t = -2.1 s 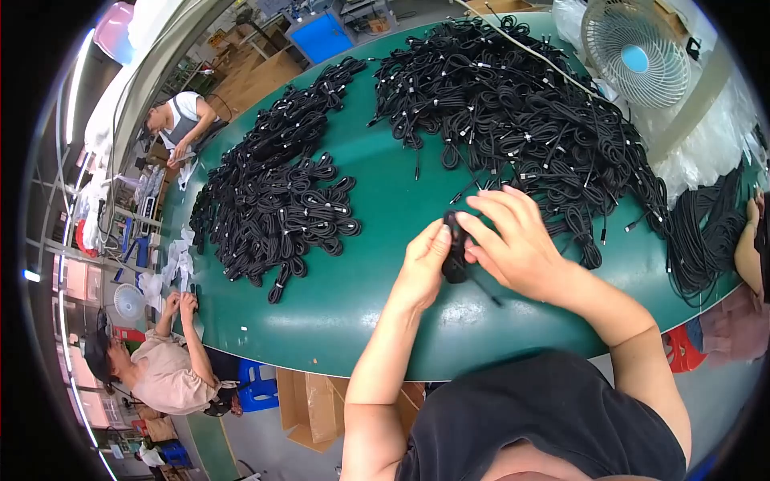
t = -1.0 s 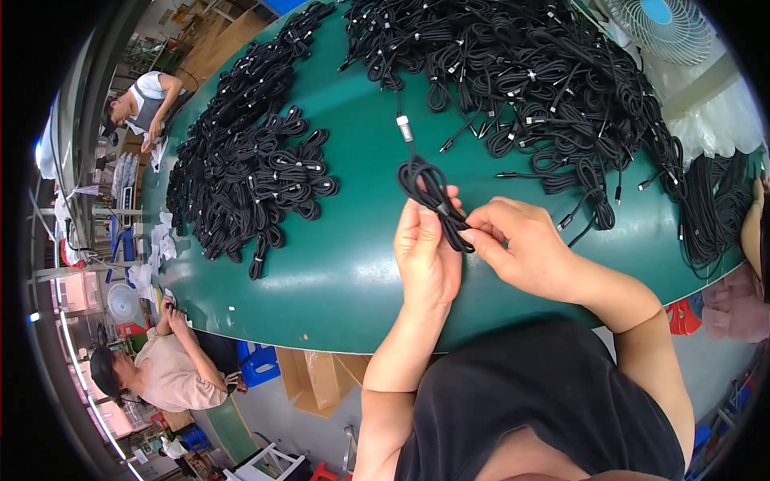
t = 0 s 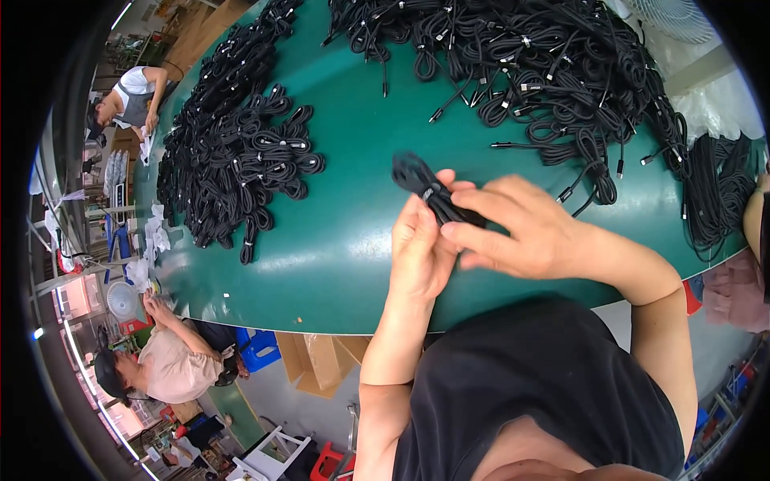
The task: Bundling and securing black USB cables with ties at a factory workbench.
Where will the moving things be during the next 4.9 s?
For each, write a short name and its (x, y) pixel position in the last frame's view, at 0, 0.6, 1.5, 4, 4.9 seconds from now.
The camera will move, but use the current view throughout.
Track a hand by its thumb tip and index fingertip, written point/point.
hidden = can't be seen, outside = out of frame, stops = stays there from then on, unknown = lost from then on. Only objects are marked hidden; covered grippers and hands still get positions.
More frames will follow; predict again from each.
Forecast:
coiled black USB cable: (436, 196) (429, 203) (474, 223) (317, 117) (317, 117)
coiled black USB cable: hidden hidden hidden (345, 62) (422, 94)
left hand: (423, 208)/(446, 177) (437, 215)/(439, 180) (478, 240)/(482, 218) (342, 67)/(346, 38) (413, 114)/(424, 63)
right hand: (478, 239)/(460, 218) (492, 215)/(497, 204) (476, 181)/(476, 176) outside (468, 139)/(478, 129)

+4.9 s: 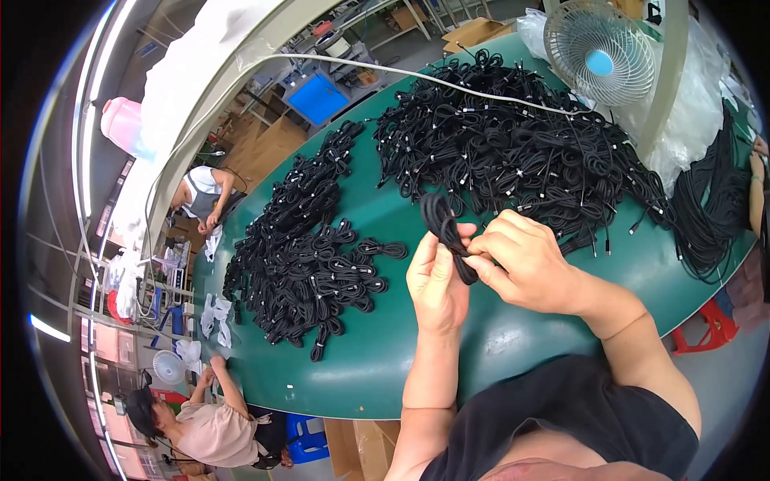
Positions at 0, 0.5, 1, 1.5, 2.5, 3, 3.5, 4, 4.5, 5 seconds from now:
coiled black USB cable: (450, 238) (449, 235) (465, 237) (518, 234) (441, 235) (436, 232) (454, 231) (504, 245) (500, 223) (516, 229)
left hand: (446, 251)/(450, 216) (445, 249)/(448, 214) (452, 252)/(461, 217) (499, 267)/(485, 220) (432, 246)/(436, 221) (421, 243)/(426, 216) (445, 242)/(450, 215) (481, 252)/(495, 229) (470, 247)/(463, 217) (494, 248)/(509, 232)
right hand: (479, 261)/(483, 254) (478, 261)/(485, 251) (477, 259)/(486, 256) (498, 204)/(501, 187) (486, 248)/(491, 241) (491, 247)/(504, 242) (487, 252)/(496, 245) (500, 232)/(480, 200) (502, 204)/(483, 190) (516, 171)/(500, 191)

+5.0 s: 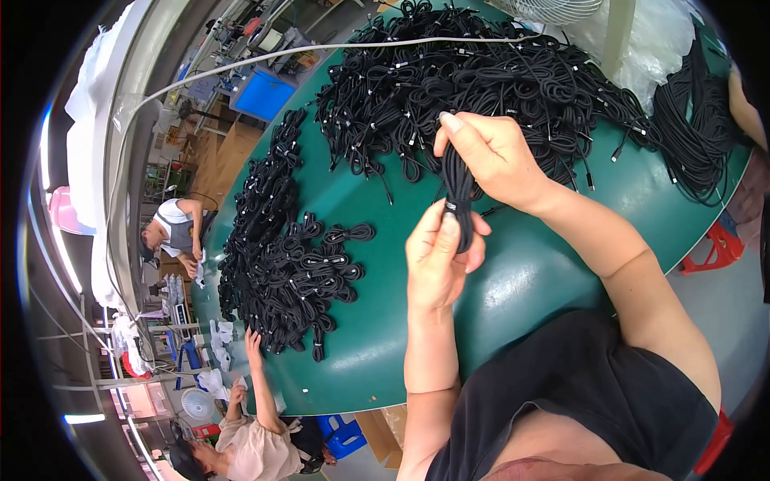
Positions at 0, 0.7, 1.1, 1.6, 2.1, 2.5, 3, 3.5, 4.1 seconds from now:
coiled black USB cable: (456, 198) (308, 211) (331, 194) stops
coiled black USB cable: hidden (471, 172) (431, 191) (374, 192) (369, 206) (369, 206) (378, 204) (405, 196) (428, 192)
left hand: (448, 216)/(464, 192) (325, 232)/(326, 214) (399, 193)/(437, 190) (383, 217)/(372, 184) (371, 219)/(367, 190) (377, 213)/(370, 193) (390, 212)/(376, 193) (423, 207)/(402, 190) (432, 208)/(430, 189)
right hand: (448, 124)/(439, 150) (466, 158)/(465, 154) (444, 175)/(450, 175) (443, 221)/(442, 204) (428, 220)/(435, 209) (424, 211)/(426, 202) (431, 219)/(424, 214) (432, 182)/(413, 167) (422, 154)/(412, 130)

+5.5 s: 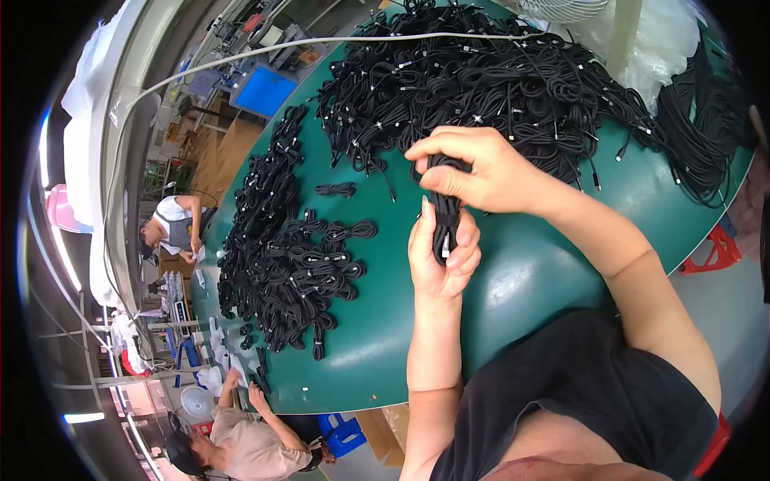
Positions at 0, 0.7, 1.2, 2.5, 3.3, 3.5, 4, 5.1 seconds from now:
coiled black USB cable: hidden hidden hidden (431, 242) (451, 233) (441, 226) (357, 197) (385, 191)
left hand: (417, 205)/(460, 199) (415, 201)/(460, 194) (412, 205)/(458, 208) (435, 235)/(449, 229) (435, 241)/(426, 229) (460, 237)/(446, 231) (338, 204)/(359, 177) (383, 203)/(386, 180)
right hand: (422, 183)/(407, 155) (461, 176)/(423, 151) (432, 162)/(418, 163) (471, 257)/(463, 244) (463, 231)/(461, 208) (464, 224)/(447, 205) (417, 206)/(415, 193) (432, 218)/(432, 204)

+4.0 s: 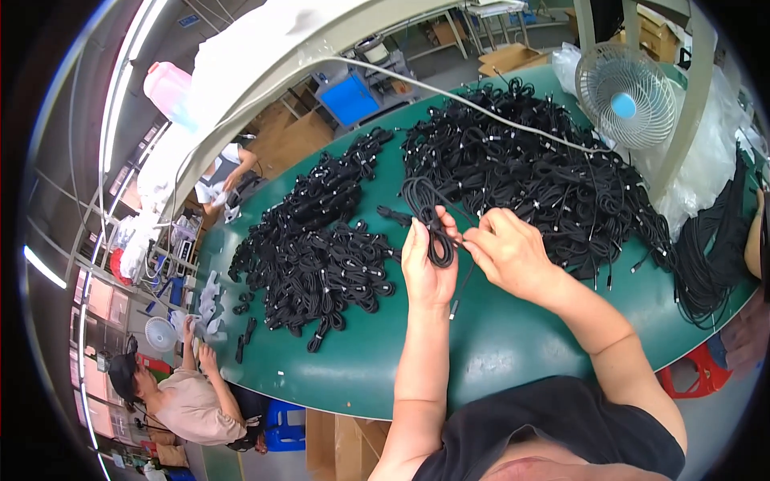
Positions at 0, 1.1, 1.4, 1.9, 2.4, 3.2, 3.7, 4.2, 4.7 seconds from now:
coiled black USB cable: (431, 224) (454, 228) (464, 225) (466, 227) (451, 228) (426, 224) (453, 221) (465, 236) (469, 228)
left hand: (414, 222)/(437, 210) (450, 236)/(458, 221) (453, 238)/(468, 219) (464, 237)/(471, 215) (456, 238)/(459, 214) (434, 230)/(434, 201) (471, 245)/(459, 201) (491, 260)/(476, 211) (471, 248)/(439, 206)
right hand: (472, 249)/(475, 239) (480, 262)/(483, 252) (483, 243)/(485, 235) (498, 224)/(500, 219) (482, 243)/(482, 240) (473, 285)/(464, 278) (479, 248)/(479, 238) (479, 249)/(483, 243) (485, 239)/(496, 234)

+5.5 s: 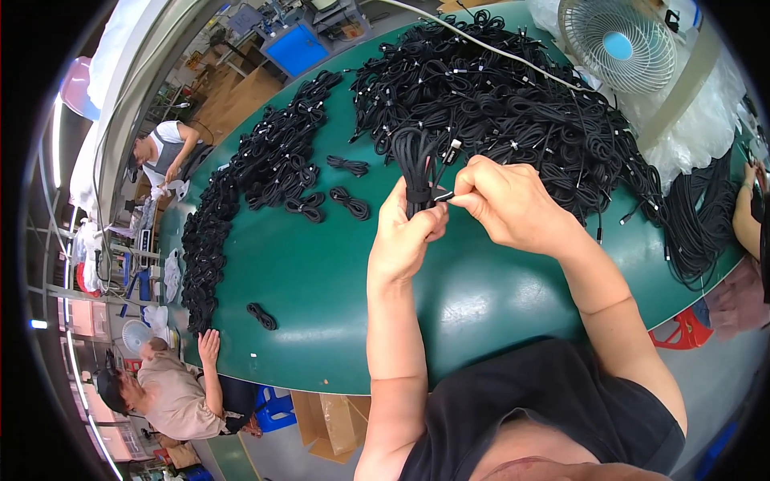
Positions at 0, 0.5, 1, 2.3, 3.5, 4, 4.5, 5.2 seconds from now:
coiled black USB cable: (419, 183) (411, 188) (423, 185) (437, 178) (446, 218) (453, 236) (480, 271) (416, 199)
left hand: (437, 211)/(433, 165) (416, 227)/(438, 162) (429, 237)/(442, 161) (437, 204)/(378, 153) (436, 258)/(452, 167) (440, 264)/(450, 169) (451, 282)/(477, 184) (423, 249)/(472, 161)
right hand: (460, 199)/(470, 191) (466, 184)/(474, 176) (501, 136)/(496, 134) (484, 170)/(486, 161) (479, 225)/(472, 222) (469, 223)/(462, 227) (484, 257)/(478, 257) (475, 113)/(484, 102)

